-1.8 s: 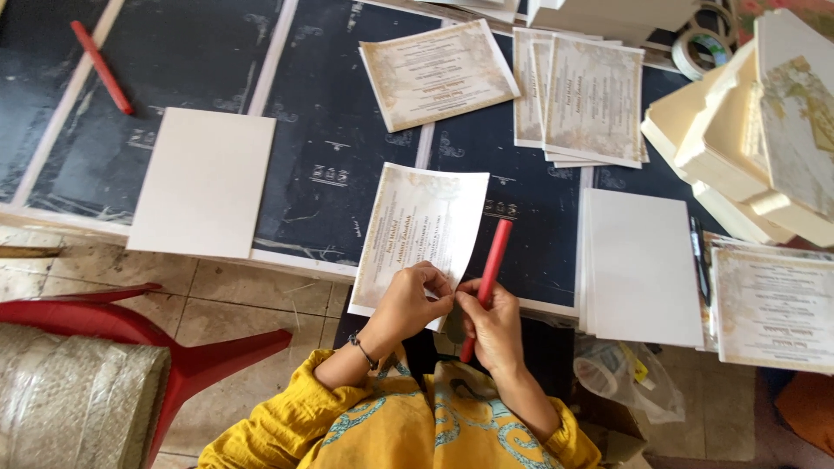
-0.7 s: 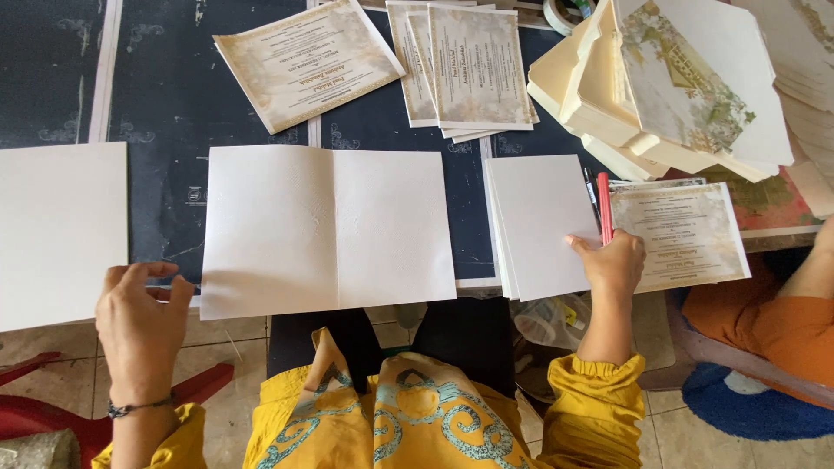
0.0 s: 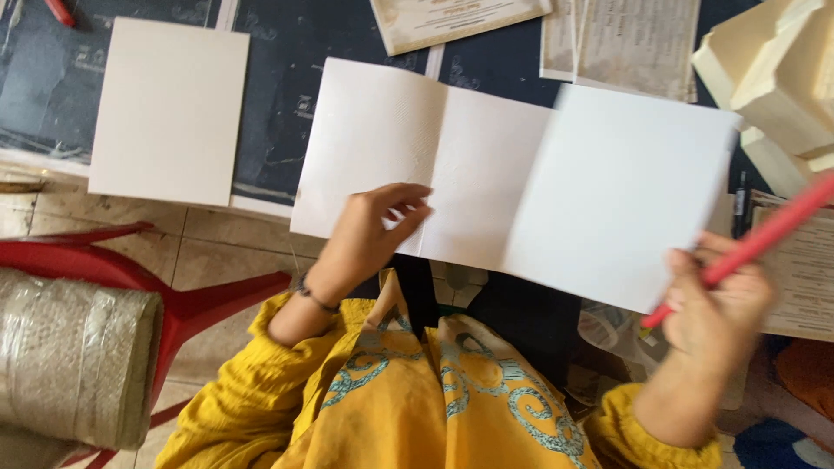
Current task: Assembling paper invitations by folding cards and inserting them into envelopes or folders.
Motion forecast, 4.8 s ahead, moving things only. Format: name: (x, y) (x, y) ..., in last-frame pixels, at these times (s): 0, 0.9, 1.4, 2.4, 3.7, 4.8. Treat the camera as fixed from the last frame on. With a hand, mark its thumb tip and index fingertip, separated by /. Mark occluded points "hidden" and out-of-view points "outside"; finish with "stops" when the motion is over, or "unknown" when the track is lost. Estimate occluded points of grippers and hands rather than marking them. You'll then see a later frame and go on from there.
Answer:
red folding stick: (743, 250) (580, 195) (555, 187) (554, 175) (495, 187) (658, 177)
printed folded invitation card: (424, 163) (434, 166) (425, 166) (478, 166) (473, 175) (665, 29)
printed folded invitation card: (459, 18) (459, 18) (459, 18) (459, 18) (459, 18) outside
white insert board: (619, 198) (500, 177) (502, 175) hidden hidden hidden
left hand: (426, 213)/(429, 193) (427, 228)/(428, 198) (424, 270)/(437, 253) (484, 297)/(509, 240) (423, 254)/(420, 208) (451, 29)/(456, 22)
right hand: (672, 252)/(699, 238) (543, 216)/(562, 207) (535, 219)/(553, 212) (557, 205)/(561, 185) (521, 220)/(504, 186) (625, 171)/(632, 162)

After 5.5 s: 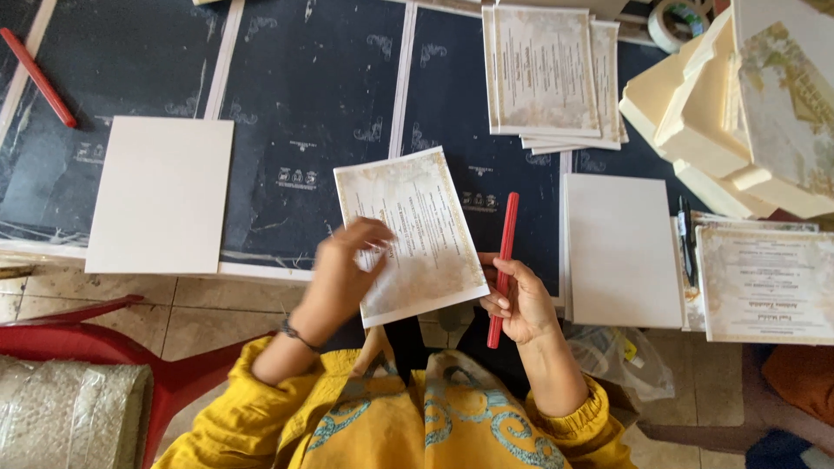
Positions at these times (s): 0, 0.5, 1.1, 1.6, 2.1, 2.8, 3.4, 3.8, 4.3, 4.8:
red folding stick: (503, 267) (509, 281) (543, 249) (686, 242) (753, 286) (544, 251) (543, 250) (531, 227) (514, 230) (519, 231)
printed folded invitation card: (410, 234) (412, 232) (418, 241) (400, 225) (404, 221) (405, 227) (408, 224) (401, 220) (397, 221) (404, 237)
white insert board: (623, 250) (623, 250) (623, 250) (618, 249) (666, 230) (466, 228) (464, 227) (460, 225) (460, 226) (458, 239)
left hand: (385, 254)/(393, 239) (464, 284)/(450, 285) (322, 245)/(321, 243) (269, 260)/(270, 256) (318, 252)/(322, 235) (395, 282)/(396, 255) (399, 281)/(399, 256) (397, 279)/(397, 257) (400, 278)/(396, 260) (376, 338)/(386, 320)
right hand: (500, 256)/(476, 259) (472, 284)/(468, 280) (520, 285)/(522, 276) (632, 268)/(665, 282) (683, 278)/(720, 294) (506, 259)/(522, 245) (506, 257)/(521, 247) (498, 259)/(520, 252) (497, 266)/(516, 260) (499, 269)/(521, 266)

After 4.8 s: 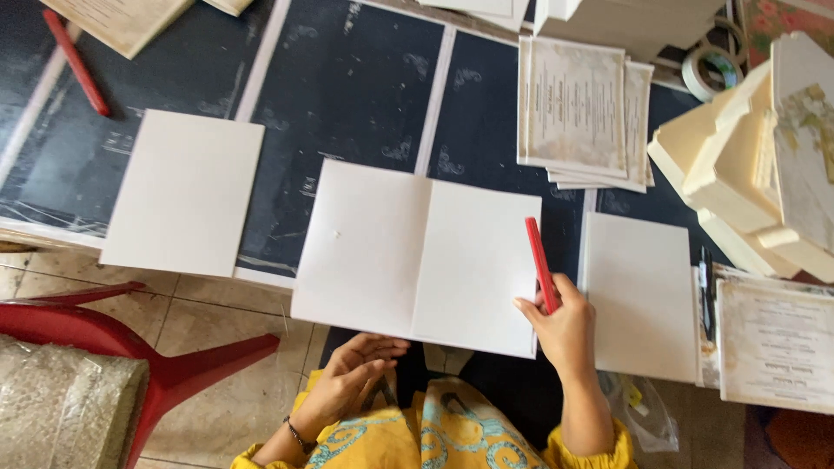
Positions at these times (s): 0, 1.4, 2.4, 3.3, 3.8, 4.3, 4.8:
red folding stick: (540, 264) (455, 276) (423, 285) (686, 170) (704, 241) (720, 300) (527, 215)
printed folded invitation card: (420, 258) (457, 248) (460, 245) (582, 128) (572, 115) stops
printed folded invitation card: (120, 20) (120, 20) (120, 20) (120, 20) outside outside (439, 160)
left hand: (385, 361)/(397, 343) (477, 382)/(499, 348) (425, 339)/(422, 304) (341, 200)/(337, 187) (139, 58)/(122, 52) outside (423, 182)/(426, 170)
right hand: (515, 301)/(539, 301) (491, 299)/(455, 269) (466, 298)/(440, 267) (653, 175)/(662, 176) unknown

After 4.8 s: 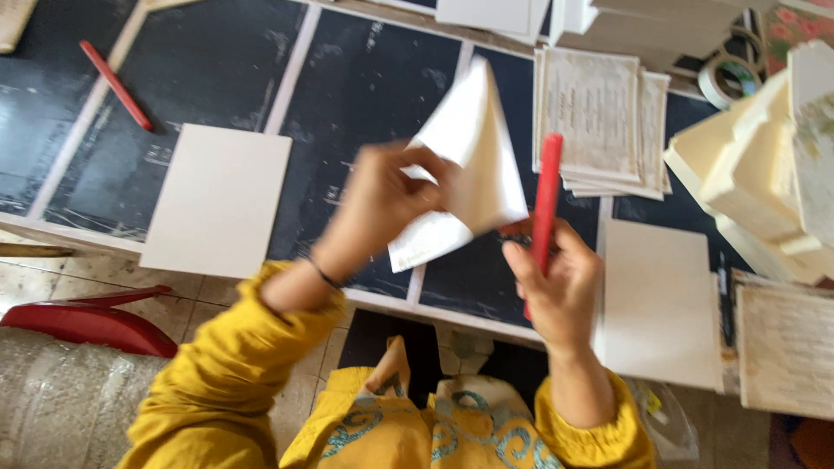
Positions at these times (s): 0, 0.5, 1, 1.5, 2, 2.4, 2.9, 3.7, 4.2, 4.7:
red folding stick: (543, 221) (674, 225) (669, 242) (742, 311) (650, 321) (580, 304) (573, 300) (555, 273) (554, 271) (562, 282)
printed folded invitation card: (463, 169) (482, 274) (439, 245) (440, 253) (435, 247) (446, 256) (447, 251) (445, 249) (443, 249) (502, 258)
white insert board: (658, 302) (658, 302) (658, 302) (658, 298) (572, 266) (508, 265) (506, 263) (502, 263) (502, 261) hidden
left hand: (444, 189)/(447, 179) (361, 177)/(367, 173) (363, 154)/(364, 149) (433, 288)/(432, 256) (458, 301)/(458, 282) (431, 306)/(437, 283) (429, 306)/(437, 285) (434, 306)/(441, 286) (375, 341)/(370, 299) (496, 307)/(489, 261)
right hand: (510, 248)/(523, 223) (625, 248)/(651, 226) (631, 271)/(655, 270) (678, 335)/(730, 347) (605, 331)/(632, 316) (541, 311)/(560, 298) (539, 307)/(556, 296) (530, 308)/(551, 298) (531, 309)/(552, 296) (540, 308)/(549, 308)

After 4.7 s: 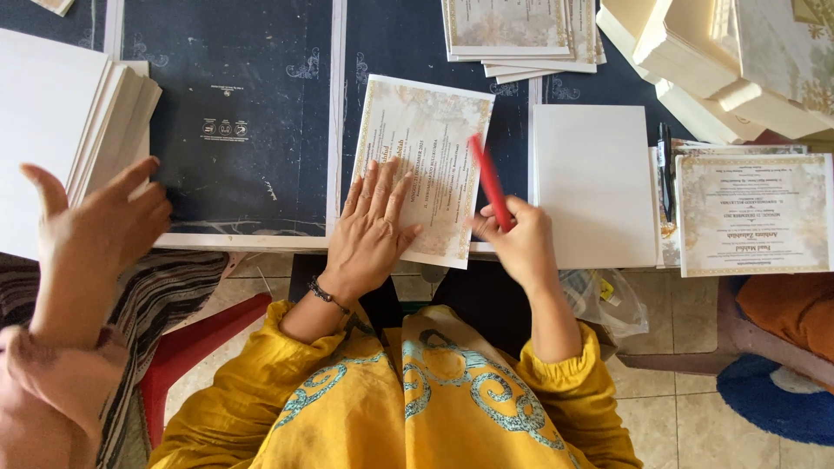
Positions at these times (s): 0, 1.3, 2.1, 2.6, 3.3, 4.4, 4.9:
red folding stick: (490, 185) (415, 143) (518, 199) (615, 96) (499, 181) (484, 239) (551, 177)
printed folded invitation card: (420, 169) (409, 166) (422, 157) (526, 21) stops
printed folded invitation card: hidden hidden outside outside (399, 139) (393, 218) (368, 166)
left hand: (422, 225)/(408, 176) (434, 294)/(460, 269) (388, 252)/(371, 211) outside (288, 132)/(308, 144) (421, 258)/(416, 253) (228, 222)/(227, 221)
right hand: (470, 217)/(481, 216) (413, 191)/(395, 172) (485, 207)/(508, 180) (581, 109)/(590, 112) (514, 150)/(464, 157) (453, 254)/(456, 244) (532, 207)/(544, 205)

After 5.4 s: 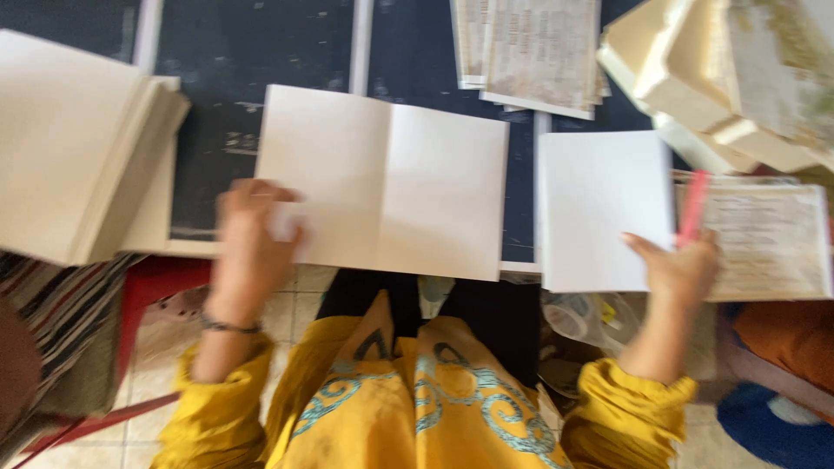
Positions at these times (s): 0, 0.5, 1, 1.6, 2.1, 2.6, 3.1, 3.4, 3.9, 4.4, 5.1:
red folding stick: (692, 211) (562, 228) (523, 218) (503, 193) (496, 196) (490, 192) (495, 198) (401, 235) (364, 217) (399, 226) (590, 162)
printed folded invitation card: (383, 182) (350, 167) (369, 178) (383, 169) (383, 172) (441, 177) (442, 178) (436, 183) (429, 180) (430, 182) (488, 116)
white insert board: (607, 211) (482, 185) (449, 188) (441, 188) (441, 188) hidden hidden hidden hidden hidden hidden
left hand: (290, 226)/(298, 203) (395, 239)/(395, 214) (376, 244)/(374, 220) (375, 245)/(377, 223) (379, 311)/(392, 290) (403, 219)/(410, 197) (448, 303)/(470, 251) (442, 312)/(462, 289) (445, 312)/(464, 288) (407, 284)/(408, 264) (399, 231)/(380, 182)
right hand: (626, 235)/(683, 242) (519, 232)/(543, 211) (485, 223)/(506, 206) (480, 227)/(502, 210) (478, 230)/(501, 214) (477, 220)/(485, 222) (500, 225)/(509, 211) (438, 240)/(407, 220) (406, 211)/(363, 198) (422, 227)/(396, 209) (543, 171)/(570, 158)

